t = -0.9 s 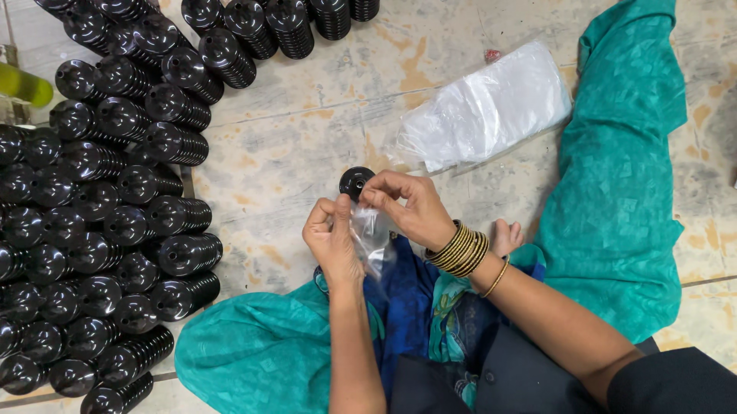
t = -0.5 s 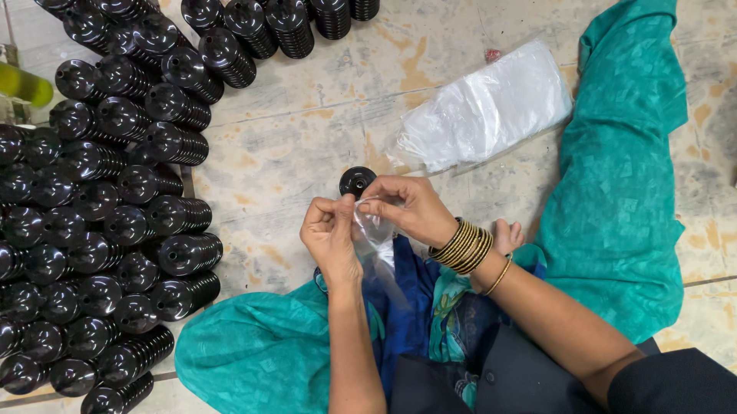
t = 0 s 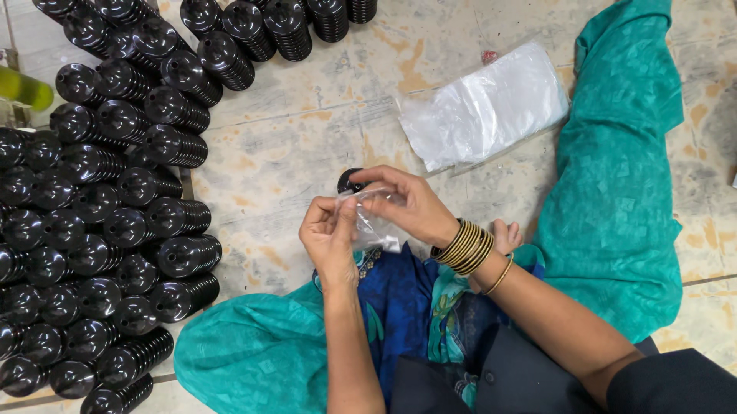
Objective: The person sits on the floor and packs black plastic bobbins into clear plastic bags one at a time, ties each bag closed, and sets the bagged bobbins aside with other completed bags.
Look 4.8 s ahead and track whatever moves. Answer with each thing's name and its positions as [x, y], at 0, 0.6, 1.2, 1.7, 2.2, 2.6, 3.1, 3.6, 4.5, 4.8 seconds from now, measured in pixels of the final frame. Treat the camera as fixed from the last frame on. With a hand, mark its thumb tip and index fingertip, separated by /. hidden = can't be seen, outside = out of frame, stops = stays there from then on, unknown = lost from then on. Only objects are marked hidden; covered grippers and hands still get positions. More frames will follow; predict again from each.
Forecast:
clear plastic bag: [371, 223] [375, 227] [374, 228] [379, 230] [382, 234] [377, 230] [392, 215] [369, 225] [369, 193] [381, 208]
black ribbed plastic bobbin: [352, 182] [352, 182] [352, 182] [352, 182] [352, 182] [352, 182] [352, 182] [352, 182] [357, 192] [366, 197]
left hand: [352, 199]/[347, 200] [354, 197]/[357, 206] [355, 196]/[350, 209] [359, 198]/[357, 202] [355, 198]/[356, 198] [353, 203]/[356, 210] [366, 223]/[373, 223] [343, 192]/[343, 200] [332, 190]/[337, 199] [339, 183]/[342, 190]
right hand: [368, 204]/[357, 184] [369, 202]/[365, 192] [369, 203]/[363, 195] [372, 203]/[372, 200] [372, 203]/[371, 195] [374, 204]/[372, 196] [406, 186]/[397, 183] [378, 187]/[351, 169] [374, 181]/[364, 170] [384, 176]/[370, 167]

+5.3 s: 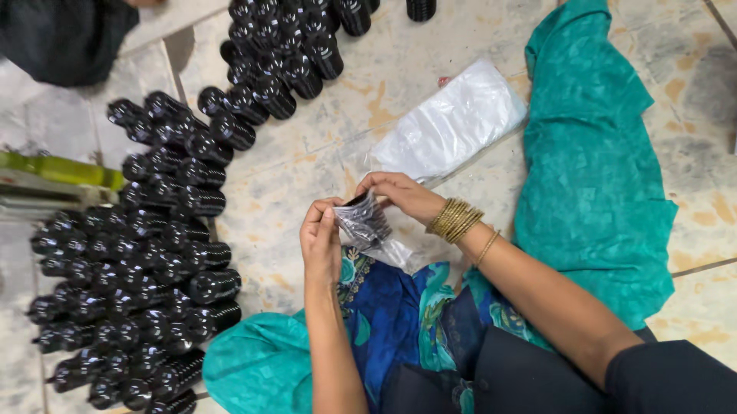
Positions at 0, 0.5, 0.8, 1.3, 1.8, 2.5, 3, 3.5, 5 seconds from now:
clear plastic bag: [371, 231] [412, 241] [390, 260] [402, 231] [398, 224] [398, 221] [374, 168] [384, 230] [405, 252]
black ribbed plastic bobbin: [363, 220] [417, 231] [405, 275] [417, 243] [407, 242] [409, 234] [382, 165] [393, 237] [415, 264]
left hand: [332, 207]/[339, 210] [363, 239]/[364, 243] [350, 226]/[353, 224] [361, 225]/[359, 227] [373, 221]/[375, 213] [355, 231]/[368, 206] [349, 213]/[351, 205] [360, 239]/[364, 233] [387, 232]/[388, 235]
right hand: [372, 192]/[360, 196] [396, 212]/[382, 205] [390, 251]/[378, 248] [398, 230]/[397, 218] [421, 203]/[415, 180] [427, 201]/[432, 197] [412, 194]/[409, 192] [428, 242]/[420, 242] [403, 239]/[395, 213]

